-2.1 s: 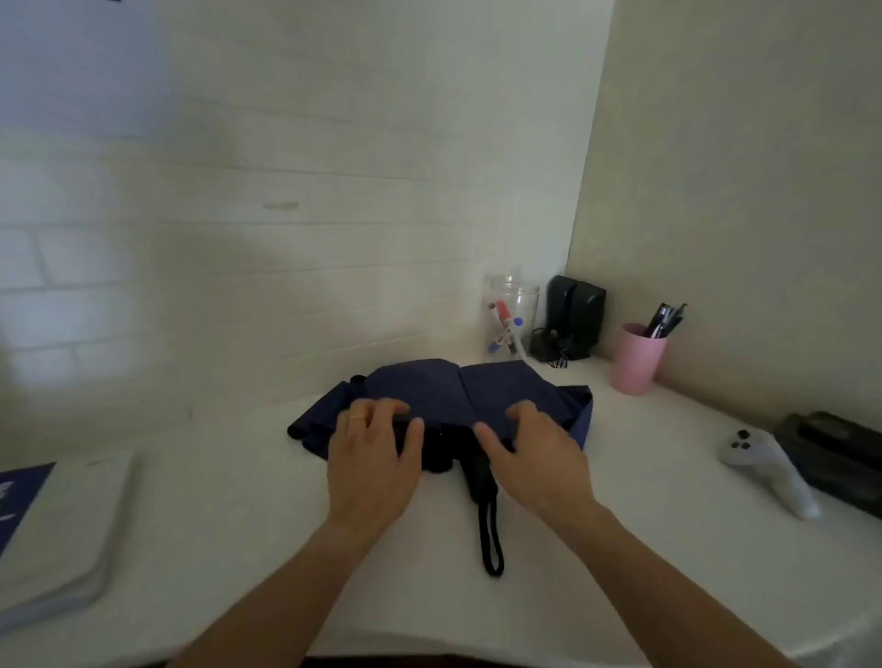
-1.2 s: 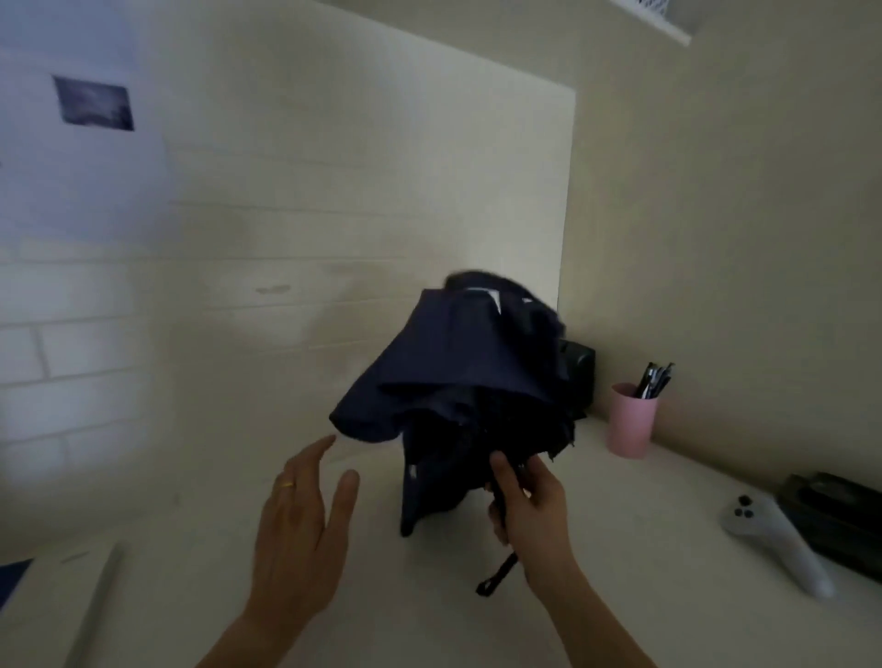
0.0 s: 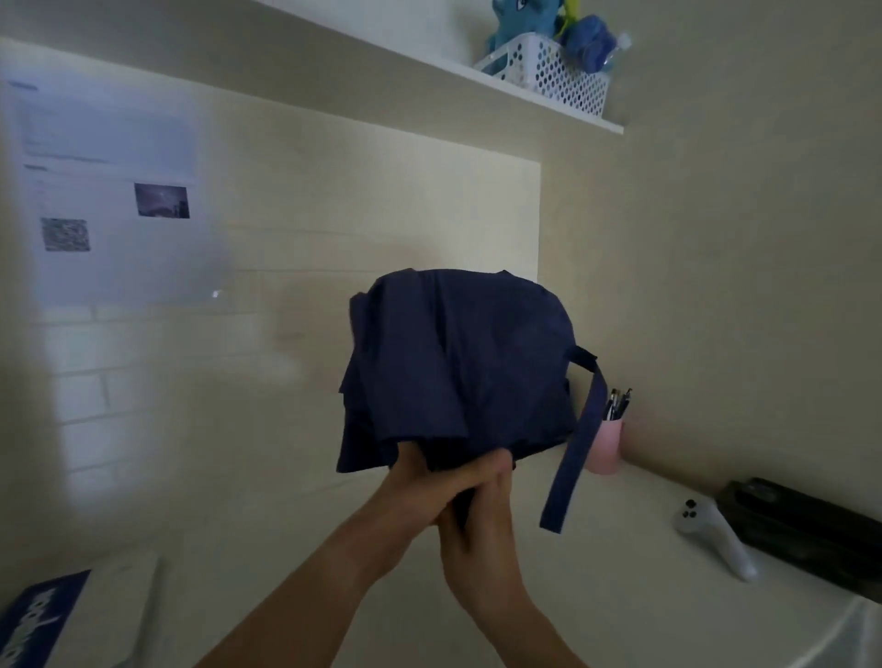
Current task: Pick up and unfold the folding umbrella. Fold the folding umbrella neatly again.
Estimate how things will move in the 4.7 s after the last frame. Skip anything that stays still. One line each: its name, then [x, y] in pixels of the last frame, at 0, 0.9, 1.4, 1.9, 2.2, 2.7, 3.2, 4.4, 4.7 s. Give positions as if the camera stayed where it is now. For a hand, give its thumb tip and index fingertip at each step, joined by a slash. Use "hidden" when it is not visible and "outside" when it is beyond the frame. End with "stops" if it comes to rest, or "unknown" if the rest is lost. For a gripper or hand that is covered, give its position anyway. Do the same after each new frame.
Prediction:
navy blue folding umbrella: [462, 369] [411, 428] [421, 446] [438, 532] [436, 548] [430, 553] stops
left hand: [510, 452]/[463, 411] [388, 474]/[367, 459] [362, 491]/[367, 429] [363, 554]/[379, 496] outside/[444, 593] outside/[437, 661] [409, 645]/[419, 618] outside/[428, 606] outside/[417, 610]
right hand: [442, 488]/[458, 433] [524, 473]/[513, 466] [490, 595]/[480, 603] outside outside [509, 628]/[487, 572] [488, 630]/[492, 583] [484, 653]/[468, 591] [481, 620]/[471, 585]

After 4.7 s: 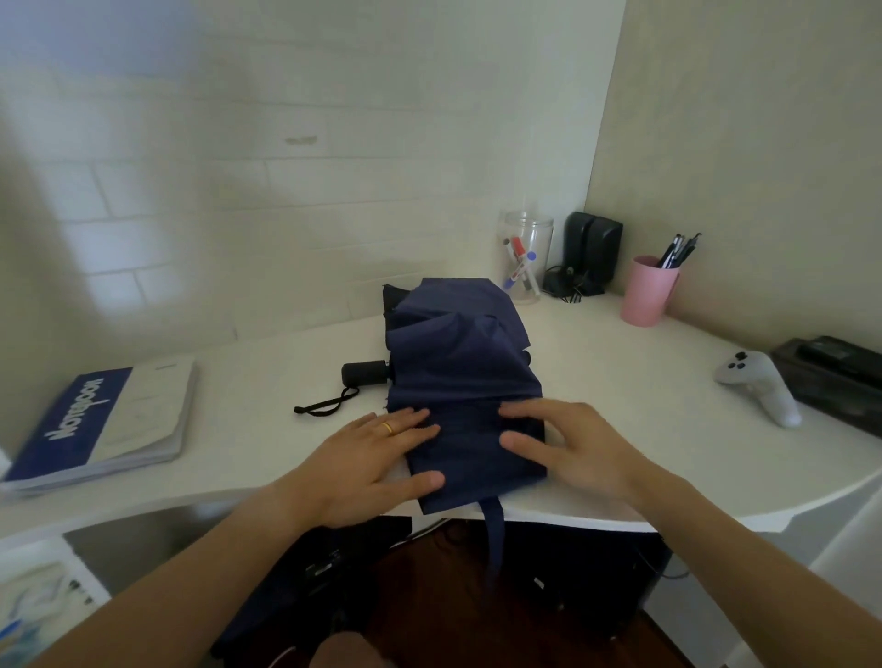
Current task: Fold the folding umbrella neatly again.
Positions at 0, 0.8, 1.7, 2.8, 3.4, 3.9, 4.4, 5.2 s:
navy blue folding umbrella: [459, 379] [461, 375] [460, 379] [461, 378] [466, 395] [468, 396] [467, 399] [460, 395]
left hand: [440, 474]/[441, 423] [413, 403]/[406, 386] [410, 488]/[430, 475] [462, 482]/[474, 459] [440, 337]/[440, 313] [437, 365]/[436, 351] [435, 413]/[437, 370] [468, 489]/[480, 469]
right hand: [505, 435]/[497, 406] [527, 398]/[535, 385] [546, 475]/[524, 478] [504, 329]/[507, 280] [521, 392]/[509, 350] [531, 386]/[527, 351] [536, 403]/[527, 368] [539, 467]/[535, 470]

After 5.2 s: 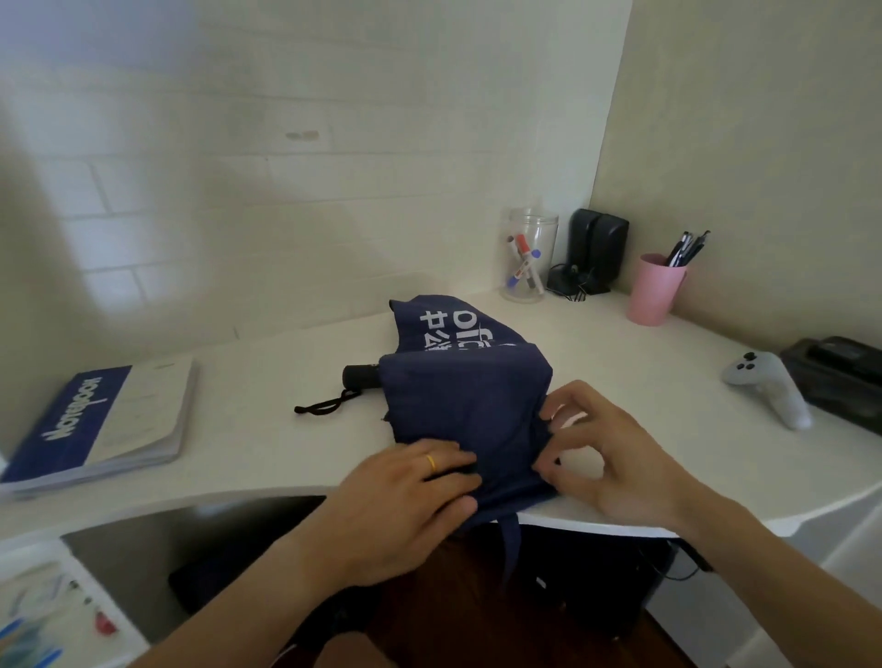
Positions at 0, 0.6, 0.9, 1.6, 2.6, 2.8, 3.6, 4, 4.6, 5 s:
navy blue folding umbrella: [464, 397] [467, 390] [465, 388] [465, 384] [462, 408] [471, 414] [479, 418] [474, 426] [477, 427] [487, 426]
left hand: [473, 494]/[484, 472] [477, 497]/[486, 482] [473, 498]/[480, 478] [457, 497]/[453, 467] [398, 381]/[405, 383] [397, 398]/[415, 392] [427, 438]/[440, 441] [406, 436]/[411, 479] [424, 421]/[426, 443] [453, 399]/[451, 389]
right hand: [545, 470]/[541, 473] [469, 322]/[477, 295] [459, 319]/[456, 316] [496, 429]/[484, 415] [519, 396]/[526, 389] [550, 390]/[551, 385] [543, 446]/[540, 431] [552, 456]/[556, 452] [548, 458]/[550, 456] [565, 441]/[571, 434]

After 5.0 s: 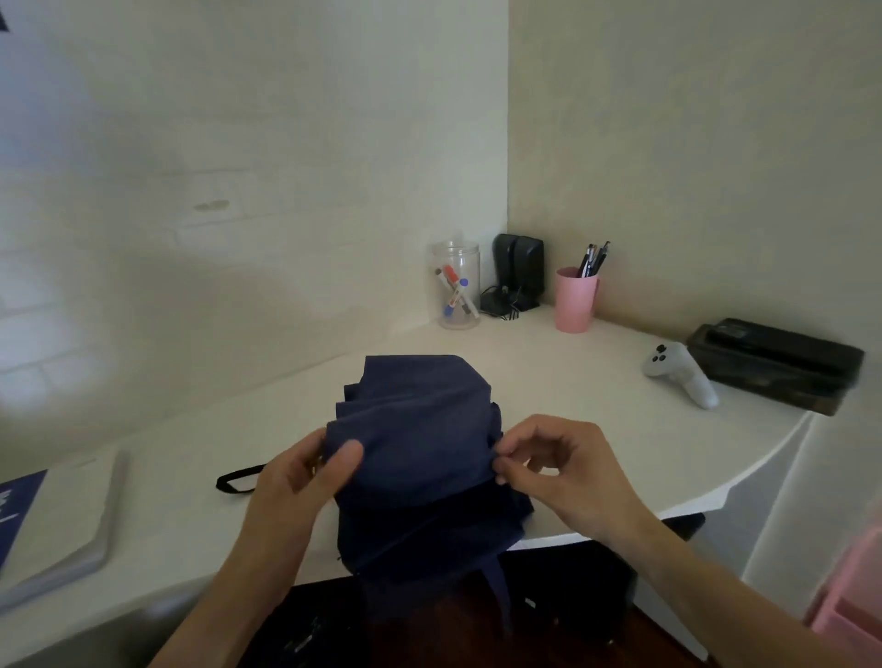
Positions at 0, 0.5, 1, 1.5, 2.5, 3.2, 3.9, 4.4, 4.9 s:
navy blue folding umbrella: [419, 466] [419, 463] [421, 468] [423, 473] [410, 446] [398, 427] [398, 432] [401, 444] [401, 438]
left hand: [375, 448]/[379, 436] [395, 491]/[393, 462] [387, 472]/[396, 453] [364, 515]/[331, 581] [373, 499]/[372, 507] [372, 486]/[369, 483] [368, 498]/[376, 480] [366, 454]/[343, 387] [347, 510]/[363, 491]
right hand: [499, 464]/[501, 457] [495, 504]/[506, 487] [490, 452]/[498, 464] [490, 500]/[493, 458] [476, 495]/[449, 477] [450, 366]/[456, 364] [438, 418]/[434, 398] [454, 463]/[442, 411] [481, 473]/[460, 478]

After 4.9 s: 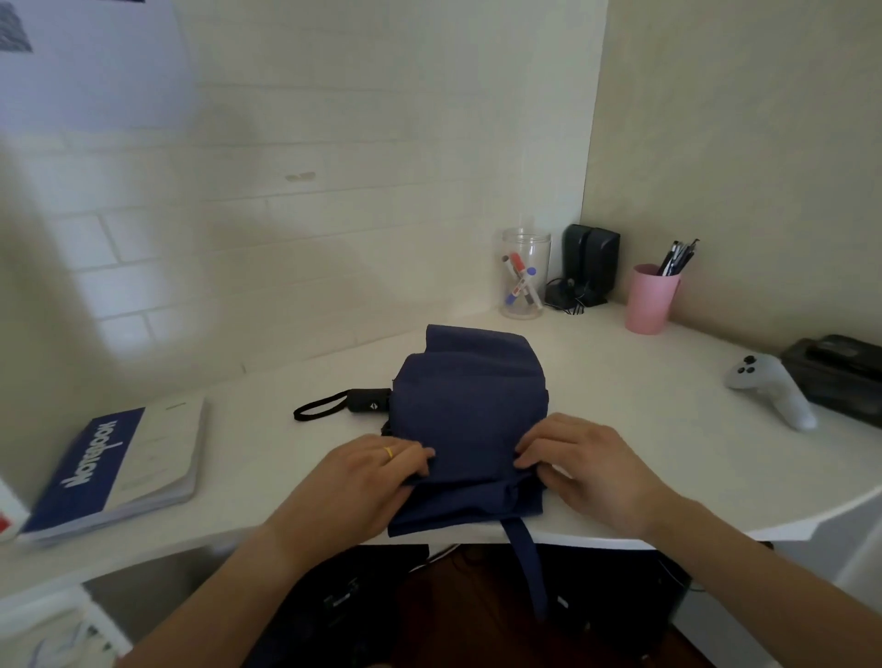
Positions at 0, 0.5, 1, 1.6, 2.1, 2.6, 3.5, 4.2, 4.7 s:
navy blue folding umbrella: [469, 420] [467, 415] [471, 415] [461, 440] [461, 449] stops
left hand: [413, 482]/[427, 466] [450, 450]/[456, 439] [445, 475]/[472, 455] [441, 490]/[470, 465] [446, 459]/[444, 464] [445, 459]/[444, 467] [442, 429]/[439, 400] [435, 442]/[448, 402] [447, 441]/[457, 401]
right hand: [546, 466]/[524, 467] [501, 473]/[488, 455] [484, 344]/[493, 349] [496, 454]/[484, 452] [498, 394]/[491, 387] [494, 425]/[492, 403] [495, 427]/[485, 396] [507, 430]/[504, 411] [515, 446]/[507, 418]

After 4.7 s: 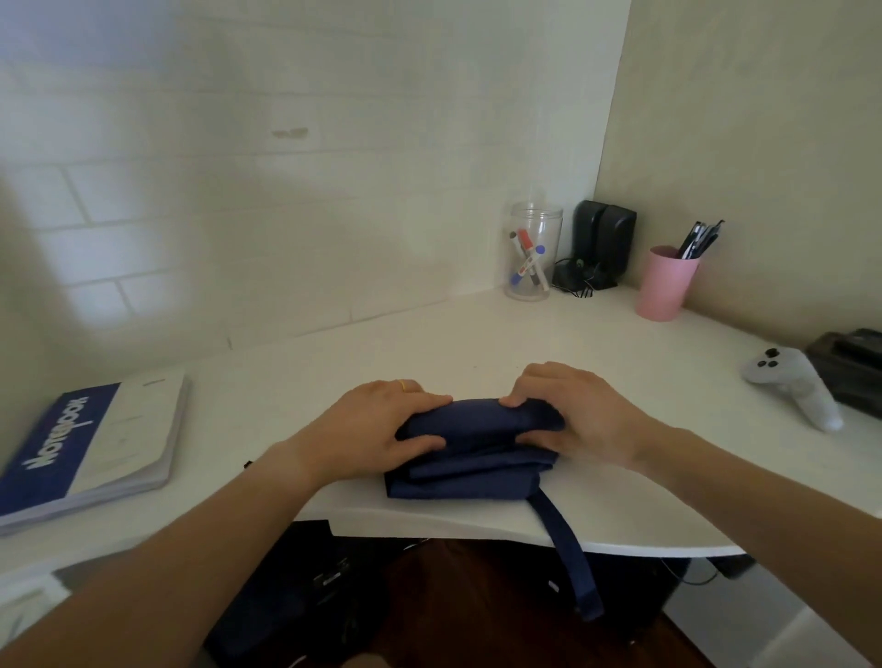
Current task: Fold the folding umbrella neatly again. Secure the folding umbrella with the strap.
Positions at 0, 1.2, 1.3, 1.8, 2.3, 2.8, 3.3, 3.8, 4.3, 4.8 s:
navy blue folding umbrella: [466, 443] [474, 447] [475, 448] [477, 366] [467, 356] [435, 336] [439, 355] [481, 362] [473, 376] [479, 389]
left hand: [446, 432]/[458, 389] [484, 473]/[462, 433] [483, 482]/[466, 441] [493, 387]/[467, 374] [493, 363]/[488, 372] [471, 306]/[449, 351] [483, 359]/[463, 341] [471, 384]/[486, 303] [461, 387]/[490, 316] [449, 387]/[492, 320]
right hand: [519, 439]/[511, 408] [522, 463]/[516, 422] [524, 467]/[516, 425] [526, 411]/[524, 377] [482, 401]/[465, 390] [510, 382]/[504, 399] [563, 386]/[561, 419] [551, 391]/[558, 377] [550, 393]/[533, 380] [533, 384]/[551, 341]

